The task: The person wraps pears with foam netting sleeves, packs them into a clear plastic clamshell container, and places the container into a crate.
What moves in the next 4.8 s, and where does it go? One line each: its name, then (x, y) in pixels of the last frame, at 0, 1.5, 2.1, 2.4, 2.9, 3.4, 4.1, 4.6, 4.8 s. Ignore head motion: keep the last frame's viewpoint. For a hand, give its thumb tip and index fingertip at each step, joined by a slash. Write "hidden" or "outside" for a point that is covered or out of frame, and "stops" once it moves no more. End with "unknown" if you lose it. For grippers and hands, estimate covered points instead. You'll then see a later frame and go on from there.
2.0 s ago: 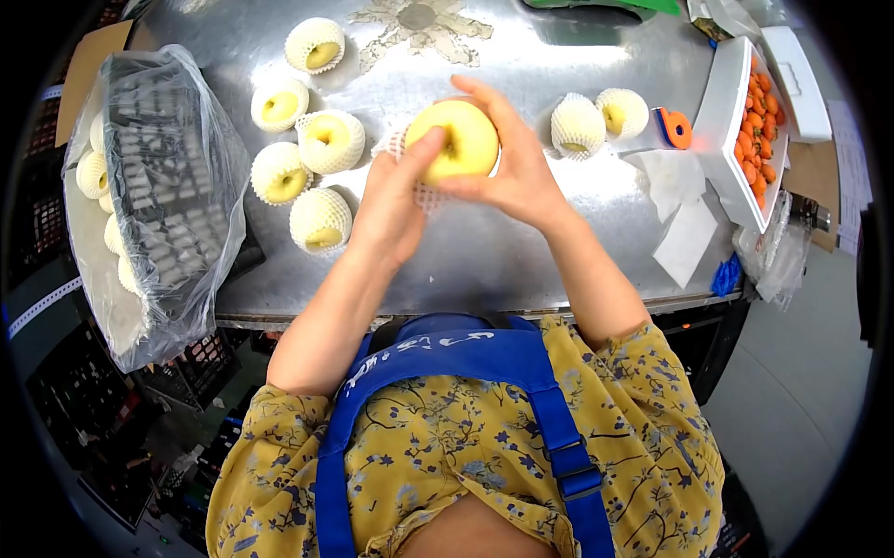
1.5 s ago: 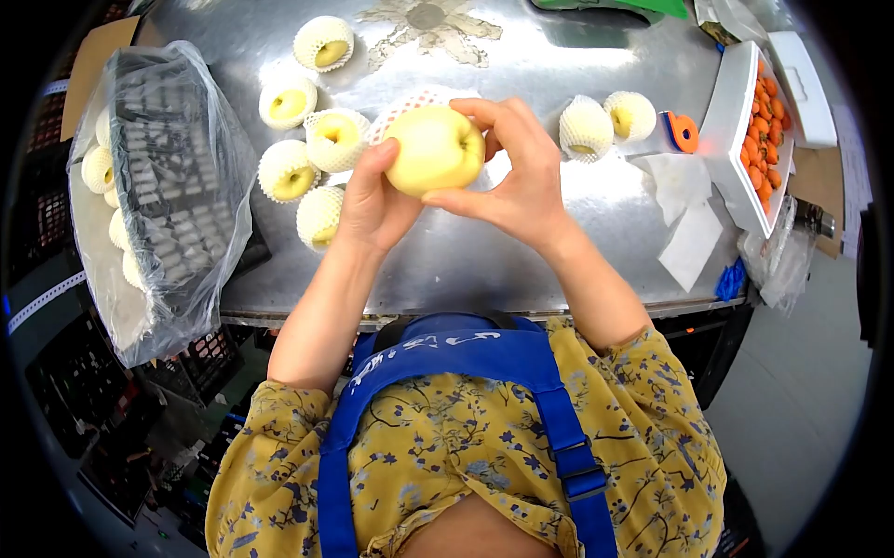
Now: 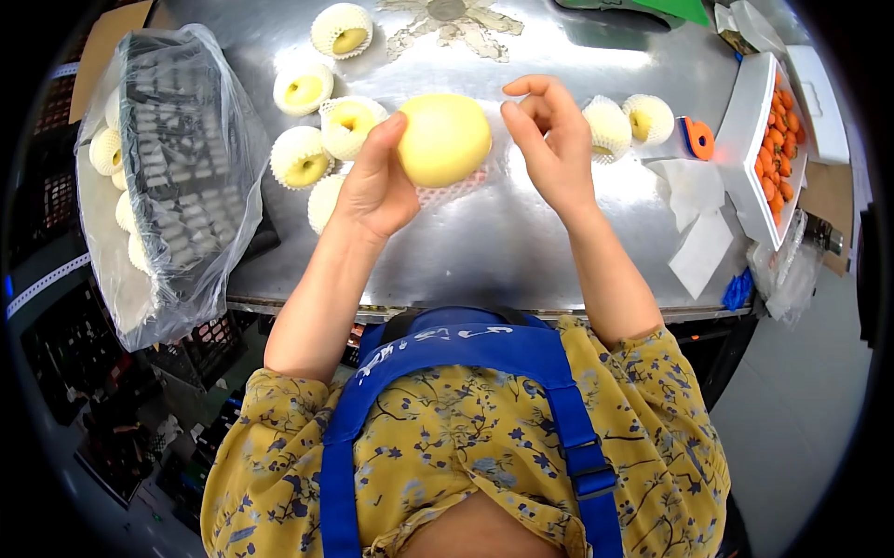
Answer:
yellow pear: (443, 139) (449, 151) (452, 142) (451, 138) (390, 70) (365, 78) stops
white foam net sleeve: (458, 174) (480, 132) (478, 161) (476, 151) (389, 68) (375, 71) (359, 76) stops
left hand: (407, 112)/(448, 104) (447, 138)/(440, 110) (413, 101)/(444, 100) (429, 103)/(444, 95) (390, 75)/(394, 33) (412, 61)/(412, 11) (512, 47)/(490, 16) stops
right hand: (495, 119)/(497, 96) (493, 117)/(503, 113) (494, 132)/(491, 116) (489, 125)/(487, 108) (489, 144)/(491, 105) (675, 54)/(675, 41) unknown

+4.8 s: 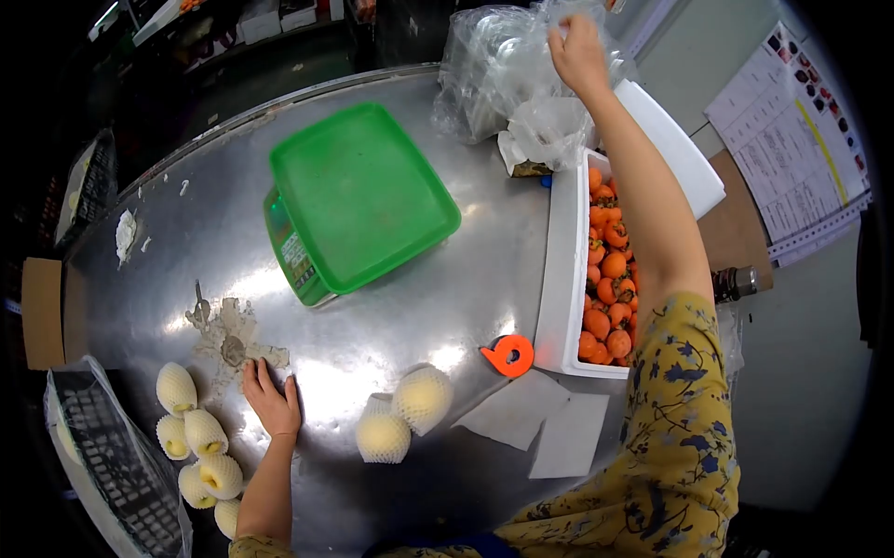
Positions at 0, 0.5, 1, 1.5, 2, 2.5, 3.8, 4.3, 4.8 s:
clear plastic clamshell container: hidden hidden hidden hidden hidden hidden (558, 515) (492, 509) (501, 484)
stack of clear plastic clamshells: (503, 67) (503, 67) (503, 67) (516, 64) (526, 59) (526, 58) (556, 508) (492, 504) (500, 480)
white foam box of orange fruit: (601, 272) (601, 272) (601, 272) (601, 272) (601, 272) (601, 272) (601, 272) (622, 298) (624, 306)
left hand: (287, 380)/(259, 360) (287, 380)/(260, 360) (287, 380)/(260, 360) (287, 379)/(259, 360) (286, 379)/(260, 359) (286, 379)/(259, 359) outside/(350, 481) (433, 542)/(437, 510) (442, 517)/(446, 487)
right hand: (547, 58)/(556, 51) (508, 57)/(493, 42) (489, 90)/(477, 80) (503, 76)/(481, 66) (505, 52)/(499, 35) (534, 15)/outside (777, 494)/(793, 446) (611, 392)/(612, 370) (603, 373)/(621, 360)

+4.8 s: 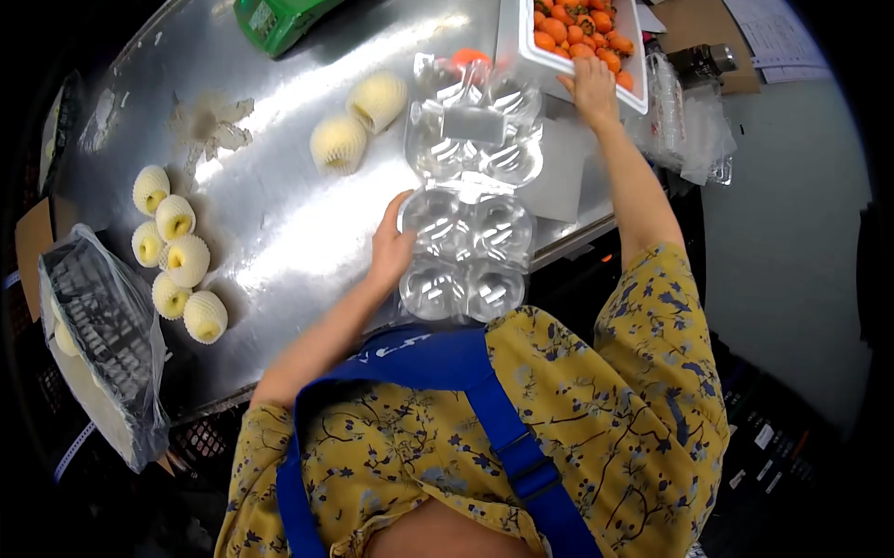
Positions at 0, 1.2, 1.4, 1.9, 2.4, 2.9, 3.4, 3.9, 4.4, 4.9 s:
pear in foam net: (205, 317) (205, 317) (205, 317) (205, 317) (205, 317) (205, 317) (205, 317) (203, 314) (213, 318) (239, 304)
clear plastic clamshell container: (469, 193) (493, 194) (498, 200) (526, 282) (233, 275) (248, 237) (268, 233) (248, 272) (283, 249) (220, 266)
stack of clear plastic clamshells: (469, 193) (493, 194) (498, 199) (475, 186) stops
white foam box of orange fruit: (576, 35) (434, 42) stops
left hand: (407, 235)/(409, 194) (452, 213)/(440, 198) (456, 221)/(446, 199) (422, 334)/(357, 274) (190, 254)/(181, 221) (197, 244)/(193, 211) (263, 317)/(275, 301) (207, 320)/(178, 323) (198, 321)/(193, 308) (207, 318)/(225, 291)
right hand: (561, 77)/(576, 63) (512, 301)/(507, 284) (527, 299)/(534, 283) (614, 278)/(539, 257) (242, 204)/(247, 198) (289, 205)/(290, 177) (222, 165)/(229, 169) (221, 250)/(208, 242) (337, 309)/(301, 299) (240, 336)/(213, 276)

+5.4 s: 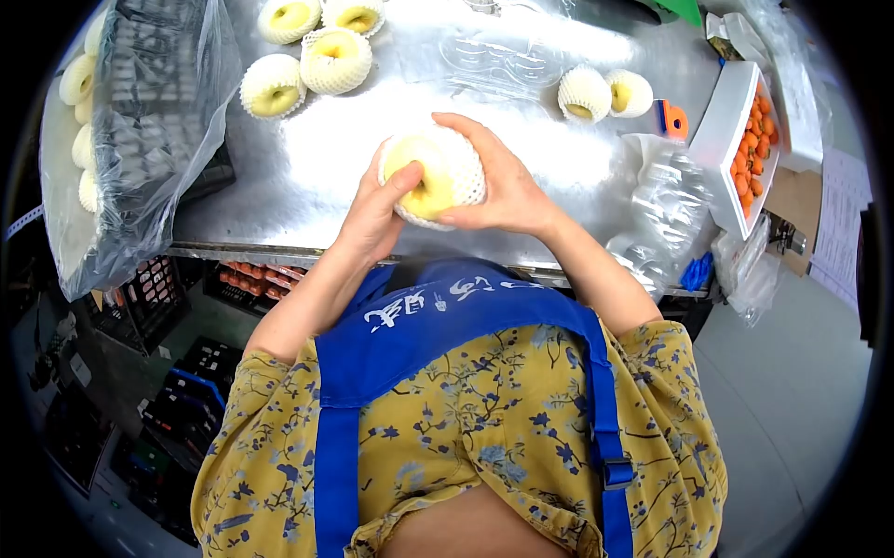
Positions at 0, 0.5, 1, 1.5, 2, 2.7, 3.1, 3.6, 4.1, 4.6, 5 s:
pear in foam net: (432, 177) (476, 155) (459, 113) (453, 118) (467, 102) (524, 126) (532, 129) (475, 214) (458, 202) (458, 196) (459, 195)
pear in foam net: (335, 60) (335, 60) (335, 60) (338, 59) (439, 163) (469, 130) (466, 127) (458, 127) stops
clear plastic clamshell container: (486, 105) (486, 105) (479, 125) (487, 117) stops
left hand: (419, 164)/(416, 137) (430, 174)/(407, 138) (419, 174)/(417, 133) (358, 78)/(336, 20) (456, 179)/(425, 74) (466, 156)/(490, 112) (473, 151)/(481, 96) (474, 245)/(462, 177) (445, 230)/(434, 172) (329, 116)/(298, 84) (297, 98)/(274, 59)
right hand: (443, 226)/(441, 122) (471, 185)/(485, 119) (443, 134)/(471, 85) (440, 148)/(475, 79) (445, 210)/(448, 110) (508, 138)/(550, 106) (518, 141)/(558, 111) (475, 257)/(495, 171) (475, 227)/(445, 181) (450, 221)/(446, 174) (473, 214)/(478, 155)

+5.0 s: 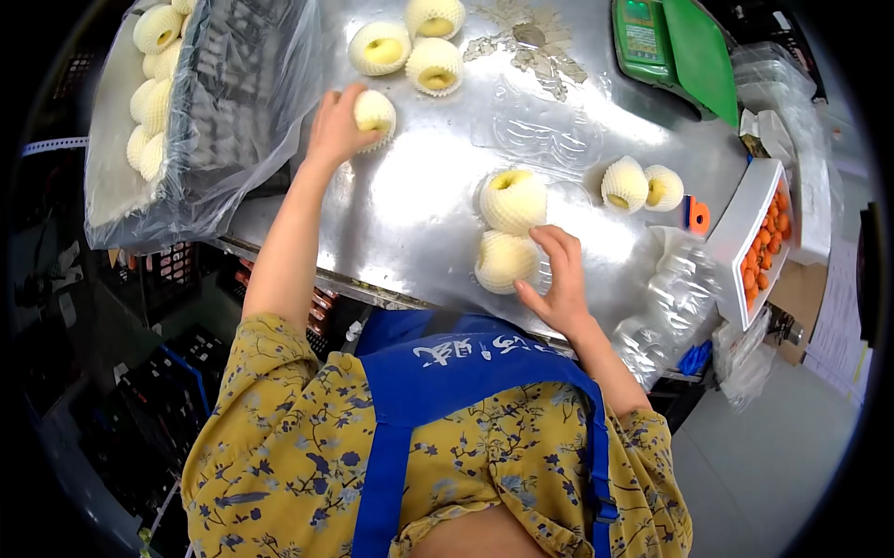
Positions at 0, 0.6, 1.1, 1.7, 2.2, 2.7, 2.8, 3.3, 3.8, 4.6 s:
yellow pear: (434, 67) (434, 67) (434, 67) (434, 67) (441, 75) (534, 223) (551, 268) (574, 290) (563, 293) (555, 271)
white foam net sleeve: (434, 67) (434, 67) (434, 67) (434, 67) (445, 75) (538, 229) (554, 273) (574, 290) (563, 293) (555, 271)
pear in foam net: (367, 120) (523, 242) (577, 211) (566, 209) (571, 215) stops
left hand: (374, 133)/(361, 87) (536, 229)/(532, 194) (524, 244)/(546, 210) (489, 137)/(481, 92) (442, 91)/(445, 48) (543, 208)/(539, 190) (559, 250)/(563, 238) (571, 307)/(583, 256) (506, 295)/(537, 273) (502, 294)/(533, 274)
right hand: (518, 282)/(535, 233) (521, 281)/(536, 217) (566, 217)/(596, 196) (557, 205)/(587, 181) (589, 217)/(620, 188) (565, 292)/(611, 236) (559, 309)/(609, 247) (567, 316)/(596, 267) (564, 308)/(563, 271) (544, 292)/(573, 255)

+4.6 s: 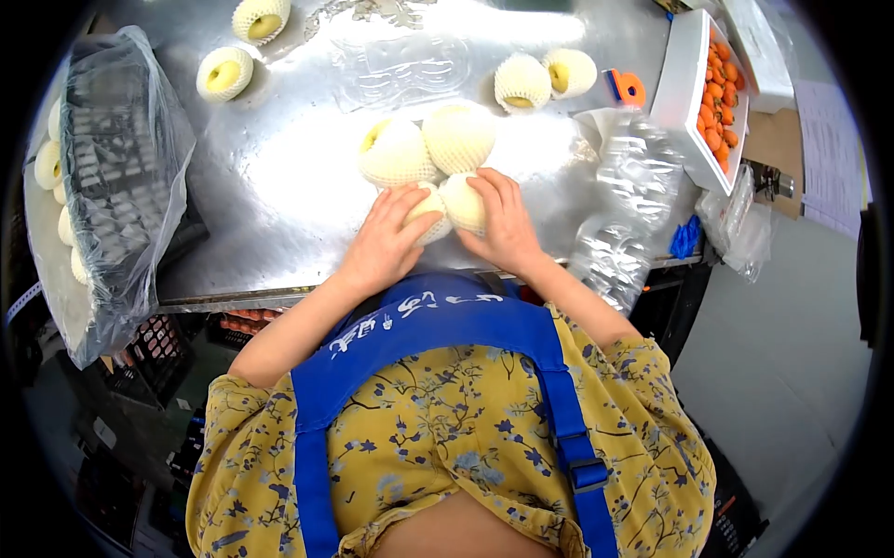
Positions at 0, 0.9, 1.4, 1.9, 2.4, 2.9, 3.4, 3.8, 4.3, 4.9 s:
yellow pear: (468, 202) (439, 154) (426, 152) (420, 147) (420, 147) (420, 147) (410, 150) stops
white foam net sleeve: (468, 202) (439, 154) (426, 152) (420, 147) (420, 147) (420, 147) (410, 150) stops
pear in foam net: (422, 212) (378, 185) (367, 186) (366, 187) (366, 187) (366, 187) (355, 186) stops
pear in foam net: (395, 152) (350, 136) (338, 132) (325, 128) (325, 128) (325, 128) (332, 122) (328, 128) stops
pear in foam net: (458, 137) (409, 94) (392, 94) (387, 90) stops
clear plastic clamshell container: (422, 139) (396, 140) (381, 138) (375, 139) stops
left hand: (419, 248)/(437, 216) (384, 94)/(368, 63) (390, 158)/(381, 73) unknown
right hand: (465, 229)/(475, 178) (493, 142)/(468, 148) (486, 130)/(450, 141) (454, 149)/(444, 147) (454, 147)/(450, 154) (423, 103)/(422, 112) (396, 105)/(402, 66) (343, 210)/(309, 155) stops

